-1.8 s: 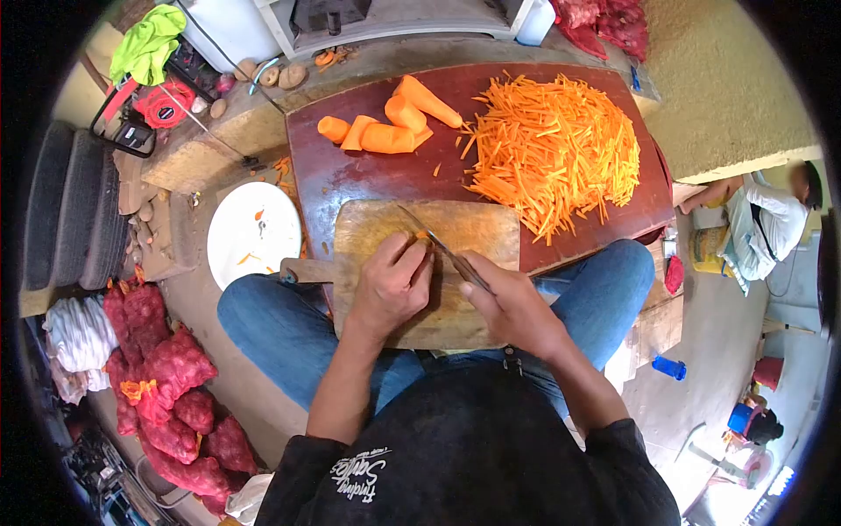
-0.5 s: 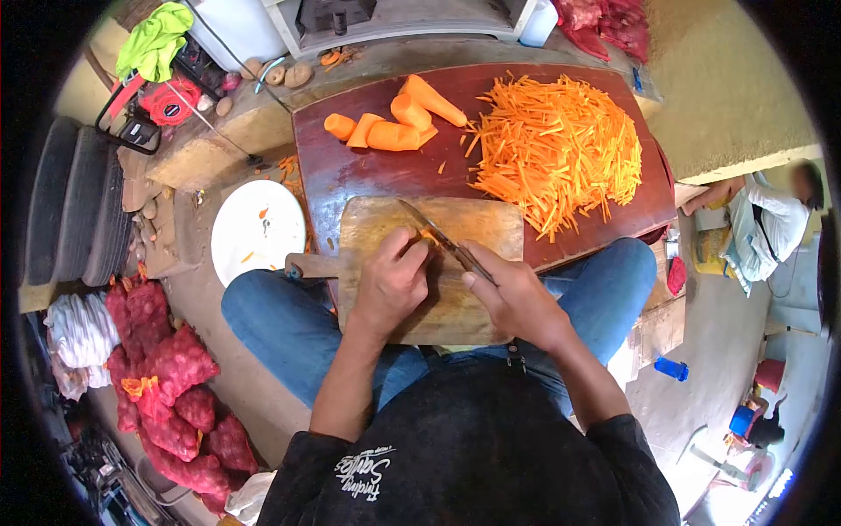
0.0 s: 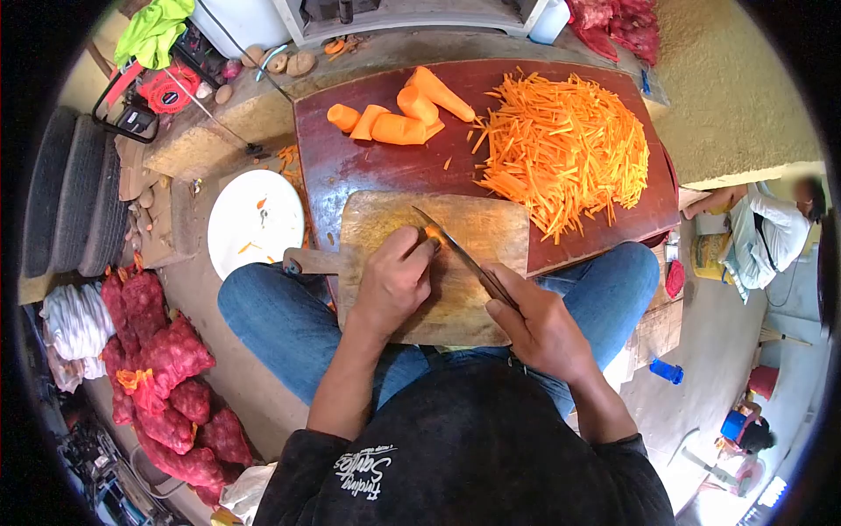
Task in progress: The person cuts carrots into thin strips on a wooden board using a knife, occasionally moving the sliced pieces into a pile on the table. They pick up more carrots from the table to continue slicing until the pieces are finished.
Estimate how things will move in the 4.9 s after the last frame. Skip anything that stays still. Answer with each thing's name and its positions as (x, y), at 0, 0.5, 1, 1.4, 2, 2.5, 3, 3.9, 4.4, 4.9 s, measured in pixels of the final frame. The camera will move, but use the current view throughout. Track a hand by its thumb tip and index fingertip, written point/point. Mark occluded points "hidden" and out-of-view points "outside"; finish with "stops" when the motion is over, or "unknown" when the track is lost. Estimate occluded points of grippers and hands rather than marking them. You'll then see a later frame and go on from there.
cleaver knife with wooden handle: (465, 258) (457, 257) (460, 255) (451, 252) (445, 252) (448, 250) (444, 252) (443, 251) (508, 245) (530, 204)
carrot chunk / bunch of slabs: (428, 237) (429, 236) (437, 231) (441, 231) (440, 232) (443, 232) (444, 232) (447, 233) (452, 232) (477, 237)
left hand: (423, 264)/(431, 247) (421, 263)/(428, 251) (420, 268)/(427, 248) (420, 263)/(429, 247) (417, 262)/(427, 247) (416, 264)/(424, 249) (411, 262)/(419, 252) (414, 259)/(422, 248) (444, 262)/(440, 237) (476, 272)/(474, 261)
right hand: (493, 306)/(488, 266) (476, 299)/(473, 264) (486, 301)/(480, 259) (475, 290)/(470, 258) (467, 293)/(464, 263) (472, 298)/(468, 260) (466, 288)/(461, 260) (460, 290)/(457, 260) (547, 253)/(517, 245) (567, 215)/(537, 205)

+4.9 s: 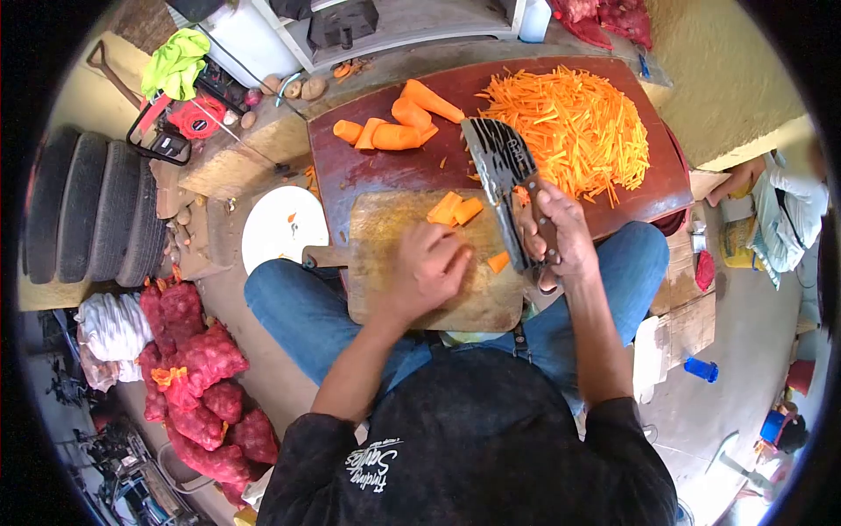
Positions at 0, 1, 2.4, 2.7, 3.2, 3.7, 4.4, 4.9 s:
cleaver knife with wooden handle: (506, 184) (487, 199) (495, 198) (491, 199) (500, 194) (481, 253) (466, 279) (433, 241)
carrot chunk / bunch of slabs: (453, 210) (453, 210) (386, 174) (380, 172) (373, 170) stops
tapered carrot slice: (498, 262) (498, 262) (498, 262) (498, 262) (500, 267) (433, 248) (421, 237) (429, 246)
left hand: (467, 255)/(462, 244) (492, 278)/(489, 264) (395, 167)/(390, 156) (385, 165)/(379, 151) (495, 271)/(503, 247) (438, 258)/(432, 252) (438, 267)/(439, 251) (436, 262)/(440, 246)
right hand: (542, 189)/(516, 185) (506, 241)/(506, 205) (514, 240)/(515, 207) (513, 244)/(513, 207) (516, 238)/(520, 201) (505, 288)/(500, 260) (481, 320)/(480, 275) (458, 276)/(452, 242)

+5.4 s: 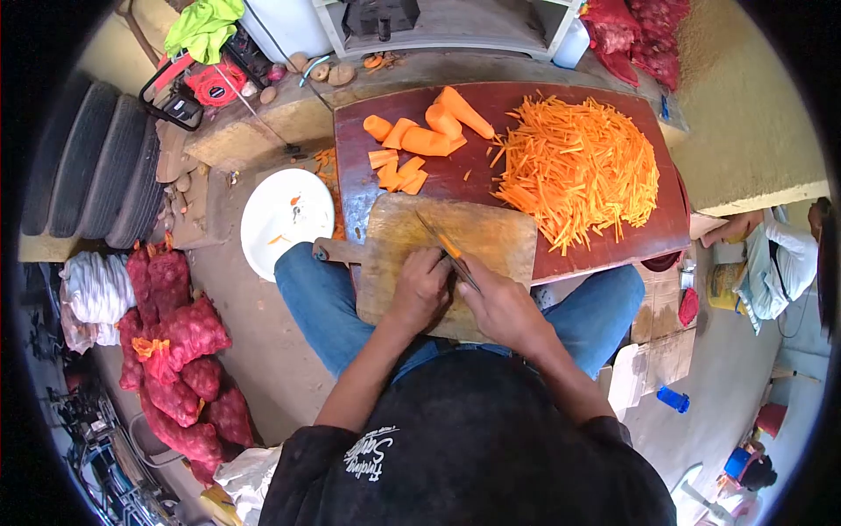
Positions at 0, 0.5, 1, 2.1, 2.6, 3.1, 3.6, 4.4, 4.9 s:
cleaver knife with wooden handle: (449, 254) (455, 260) (466, 276) (447, 253) (472, 269) (542, 220) (566, 240) (476, 293) (474, 293)
left hand: (447, 274)/(453, 261) (447, 272)/(452, 260) (445, 277)/(446, 267) (446, 274)/(445, 269) (430, 258)/(429, 257) (472, 253)/(472, 242) (544, 178)/(549, 151) (415, 180)/(408, 168) (415, 179)/(413, 173)
right hand: (468, 295)/(467, 261) (472, 299)/(470, 266) (480, 313)/(476, 281) (466, 289)/(464, 256) (494, 300)/(494, 271) (558, 265)/(564, 238) (571, 284)/(576, 263) (493, 337)/(501, 319) (492, 339)/(503, 323)

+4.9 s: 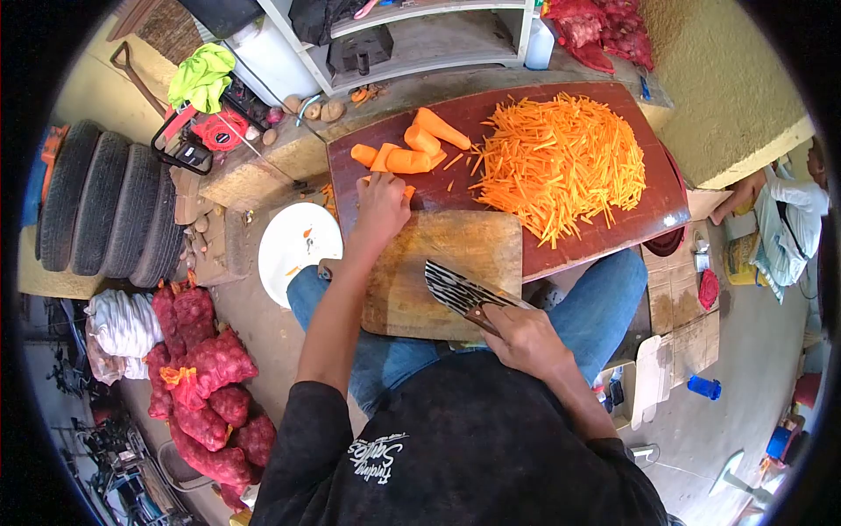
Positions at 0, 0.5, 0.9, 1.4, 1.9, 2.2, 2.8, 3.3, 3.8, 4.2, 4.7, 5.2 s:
cleaver knife with wooden handle: (461, 292) (472, 280) (462, 276) (454, 279) (445, 276) (452, 283) (453, 287) (446, 285) (446, 287) (459, 283) (522, 198) (549, 230)
flat carrot slab: (389, 192) (432, 260) (446, 273) (445, 273) (446, 272) (448, 274) (445, 275) (444, 274) (444, 274) hidden hidden hidden
left hand: (401, 196)/(400, 191) (435, 268)/(431, 262) (450, 289)/(446, 279) (446, 292)/(449, 277) (443, 292)/(446, 278) (442, 289)/(443, 280) (439, 289)/(439, 281) (439, 287)/(437, 283) (440, 289)/(439, 283) (433, 283)/(431, 281) (444, 278)/(441, 273) (538, 192)/(537, 167)
right hand: (485, 335)/(492, 318) (490, 313)/(490, 294) (483, 309)/(483, 283) (477, 315)/(475, 286) (470, 310)/(463, 280) (474, 316)/(469, 285) (475, 320)/(468, 288) (466, 317)/(461, 282) (465, 314)/(460, 286) (482, 315)/(476, 288) (540, 233)/(541, 209) (560, 271)/(551, 242)

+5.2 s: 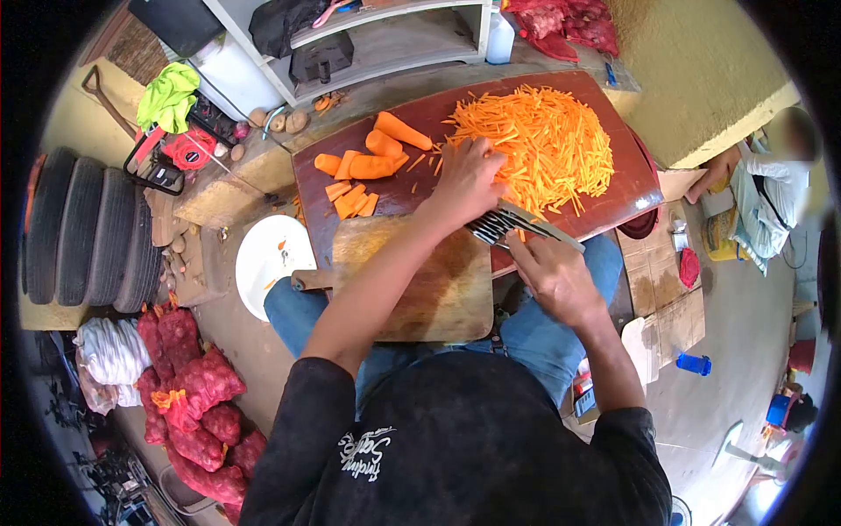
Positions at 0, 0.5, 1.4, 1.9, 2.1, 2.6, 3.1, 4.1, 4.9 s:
cleaver knife with wooden handle: (513, 224) (454, 260) (458, 262) (462, 250) (460, 251) (449, 274) (427, 266) (418, 261) (420, 265)
flat carrot slab: (353, 195) (365, 199) (391, 218) (404, 227) (403, 231) (428, 264) (422, 255) stops
left hand: (501, 187)/(498, 162) (385, 200)/(375, 187) (395, 246)/(393, 236) (399, 242)/(402, 219) (401, 243)/(401, 221) (426, 276)/(422, 261) (423, 278)/(423, 259) stops
right hand: (528, 264)/(515, 236) (482, 304)/(478, 275) (476, 294)/(476, 267) (475, 277)/(474, 251) (474, 277)/(473, 253) (469, 302)/(465, 271) (448, 298)/(445, 268) (441, 291)/(435, 263) (443, 293)/(436, 269)

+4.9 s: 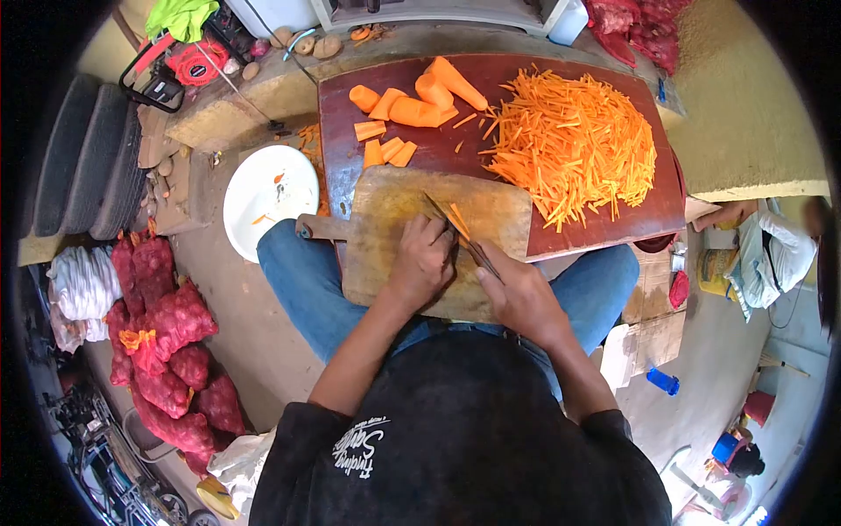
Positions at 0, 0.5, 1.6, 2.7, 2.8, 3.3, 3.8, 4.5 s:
cleaver knife with wooden handle: (464, 238) (473, 249) (542, 187) (480, 253) (481, 254) (476, 253) (505, 251) (498, 246)
flat carrot slab: (392, 149) (392, 149) (392, 149) (392, 149) (392, 149) (400, 147) (449, 211) (463, 229)
left hand: (449, 249)/(453, 233) (448, 250)/(450, 239) (453, 229)/(451, 222) (393, 151)/(385, 136) (393, 153)/(385, 140) (402, 157)/(388, 146) (454, 215)/(438, 208) (461, 252)/(458, 228)
right hand: (484, 275)/(481, 246) (487, 286)/(487, 252) (551, 226)/(559, 201) (502, 303)/(505, 265) (501, 302)/(504, 264) (491, 305)/(496, 269) (514, 290)/(518, 258) (509, 280)/(507, 249)

